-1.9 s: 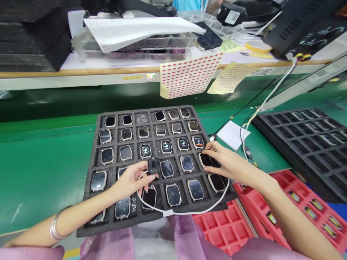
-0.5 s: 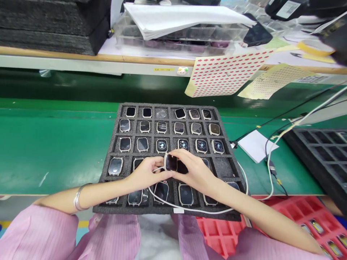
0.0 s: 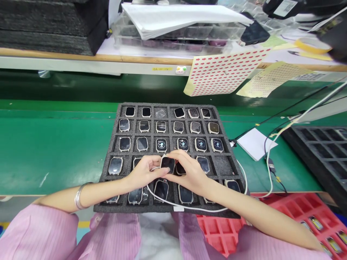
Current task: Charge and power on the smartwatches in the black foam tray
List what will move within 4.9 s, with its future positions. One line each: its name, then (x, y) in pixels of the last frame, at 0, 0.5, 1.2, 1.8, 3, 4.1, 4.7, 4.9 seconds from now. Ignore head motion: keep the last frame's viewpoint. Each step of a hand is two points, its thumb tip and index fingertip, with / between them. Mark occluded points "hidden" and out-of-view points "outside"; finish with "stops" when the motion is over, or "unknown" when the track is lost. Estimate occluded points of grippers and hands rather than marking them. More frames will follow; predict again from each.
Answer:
square silver smartwatch: (168, 165) (168, 166) (228, 164) hidden (227, 166) stops
square silver smartwatch: (203, 165) (203, 165) (203, 165) (204, 165) (167, 166) (168, 168) (182, 167) (208, 166)
left hand: (171, 170)/(169, 170) (171, 172)/(171, 168) (174, 174)/(174, 168) (173, 174)/(174, 167) (172, 171)/(170, 172) (172, 174)/(172, 172) (176, 181)/(176, 172) (175, 178)/(176, 171)
right hand: (163, 174)/(165, 158) (164, 177)/(166, 160) (223, 169)/(223, 157) (203, 170)/(202, 160) (168, 175)/(165, 160) (168, 177)/(167, 161) (182, 175)/(180, 159) (207, 172)/(204, 161)

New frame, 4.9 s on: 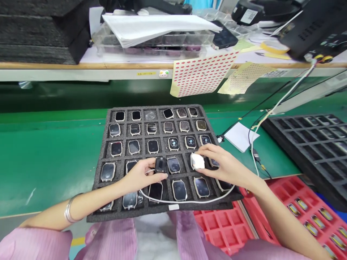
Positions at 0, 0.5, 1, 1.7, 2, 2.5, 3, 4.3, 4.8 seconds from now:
black charging puck with white cable: (161, 165) (161, 163) hidden hidden hidden hidden (148, 169) hidden hidden
square silver smartwatch: (173, 165) (173, 164) (159, 164) (158, 167) (159, 167) (161, 168) (178, 166) (170, 162) (170, 162)
square silver smartwatch: hidden hidden hidden hidden hidden hidden (156, 169) (143, 171) (143, 172)
left hand: (167, 176)/(168, 169) (166, 175)/(167, 165) (166, 171)/(165, 165) (164, 171)/(164, 168) (164, 171)/(164, 170) (166, 174)/(166, 171) (152, 178)/(154, 173) (150, 175)/(148, 175) (149, 176)/(149, 177)
right hand: (197, 167)/(194, 157) (175, 170)/(173, 160) (163, 170)/(157, 160) (163, 175)/(159, 156) (194, 166)/(198, 165) (170, 179)/(168, 156) (177, 178)/(174, 155) (146, 180)/(142, 166) (145, 182)/(140, 164)

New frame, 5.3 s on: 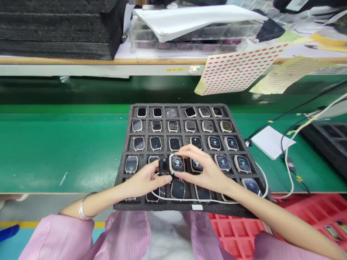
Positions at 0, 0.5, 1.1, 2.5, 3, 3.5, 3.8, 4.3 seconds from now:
black charging puck with white cable: (164, 168) (150, 175) hidden hidden hidden hidden hidden hidden
square silver smartwatch: (153, 160) (153, 161) (153, 171) (150, 171) (154, 174) (155, 172) (153, 174) (155, 179)
left hand: (172, 177)/(173, 169) (156, 185)/(156, 177) (158, 178)/(160, 172) (153, 169)/(151, 183) (161, 174)/(159, 174) (160, 172)/(161, 171) (158, 174)/(160, 172) (162, 180)/(164, 177)
right hand: (176, 172)/(174, 159) (156, 169)/(155, 161) (155, 179)/(149, 166) (151, 181)/(150, 166) (157, 183)/(149, 165) (157, 180)/(151, 165) (155, 182)/(150, 167) (158, 187)/(155, 170)

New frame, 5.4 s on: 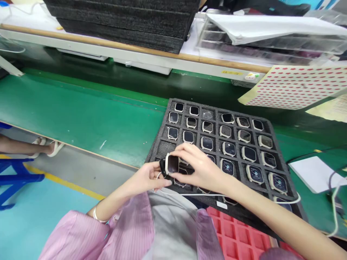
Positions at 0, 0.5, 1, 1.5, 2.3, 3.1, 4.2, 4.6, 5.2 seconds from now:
black charging puck with white cable: (163, 167) hidden hidden hidden (164, 177) (158, 182) hidden hidden hidden
square silver smartwatch: (172, 164) (166, 172) (167, 174) (167, 175) (172, 158) (167, 151) stops
square silver smartwatch: (160, 164) (160, 164) (160, 164) (160, 164) (160, 164) (169, 172) (162, 184) stops
left hand: (173, 183)/(171, 172) (172, 175)/(168, 178) (173, 176)/(173, 180) (174, 178)/(173, 181) (173, 199)/(172, 183) (162, 196)/(167, 184) (168, 186)/(165, 188) stops
right hand: (174, 169)/(170, 157) (166, 181)/(162, 164) (185, 163)/(184, 157) (183, 165)/(179, 161) (169, 167)/(167, 154) (167, 179)/(169, 168) (162, 189)/(161, 176) stops

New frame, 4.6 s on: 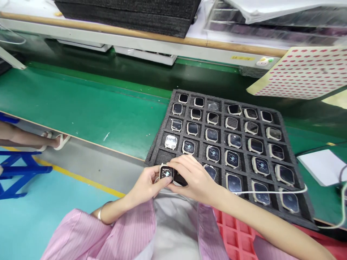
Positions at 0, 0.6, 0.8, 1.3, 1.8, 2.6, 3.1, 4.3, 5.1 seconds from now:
black charging puck with white cable: hidden hidden hidden (172, 198) (169, 174) hidden hidden (176, 185) (199, 177)
square silver smartwatch: (166, 174) (167, 175) (167, 175) (165, 161) stops
square silver smartwatch: hidden hidden hidden hidden (189, 166) (178, 177) (178, 178) (188, 173) (191, 169)
square silver smartwatch: (210, 173) (210, 173) (210, 173) (210, 173) (210, 173) (210, 173) (210, 173) hidden (229, 177)
left hand: (173, 177)/(170, 178) (172, 178)/(170, 178) (173, 178)/(171, 178) (176, 220)/(177, 207) (176, 188)/(178, 178) (184, 181)/(181, 181) (184, 181)/(181, 181) (182, 206)/(183, 188) (210, 193)/(205, 183)
right hand: (167, 180)/(166, 167) (167, 180)/(165, 168) (168, 180)/(166, 169) (169, 169)/(170, 156) (185, 173)/(188, 163) (178, 185)/(176, 170) (177, 186)/(177, 169) (184, 182)/(185, 166) (218, 183)/(220, 170)

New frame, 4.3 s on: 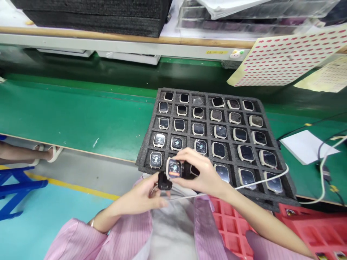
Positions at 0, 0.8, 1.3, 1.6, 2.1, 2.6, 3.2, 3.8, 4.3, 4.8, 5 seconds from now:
black charging puck with white cable: (165, 181) (186, 171) hidden hidden hidden hidden (193, 183) (212, 176) hidden hidden hidden
square silver smartwatch: hidden (209, 166) (193, 173) (191, 178) (191, 180) (191, 180) (206, 168) stops
square silver smartwatch: (222, 173) (222, 173) (222, 173) (222, 173) (222, 173) (222, 173) (223, 176) (224, 178) (212, 178) (214, 179) (217, 181)
left hand: (171, 201)/(173, 183) (196, 184)/(192, 176) (202, 180)/(198, 175) (198, 181)/(195, 182) (197, 183)/(193, 183) (197, 184)/(196, 181) (202, 200)/(201, 185) (229, 194)/(223, 182) (221, 182)/(216, 182) (218, 184)/(211, 185) (220, 187)/(215, 184)
right hand: (172, 177)/(171, 162) (204, 174)/(205, 161) (193, 180)/(190, 164) (188, 185)/(188, 170) (189, 189)/(188, 170) (189, 189)/(189, 171) (218, 182)/(217, 169) (226, 187)/(226, 170) (211, 188)/(212, 169) (210, 190)/(213, 171) (216, 192)/(215, 172)

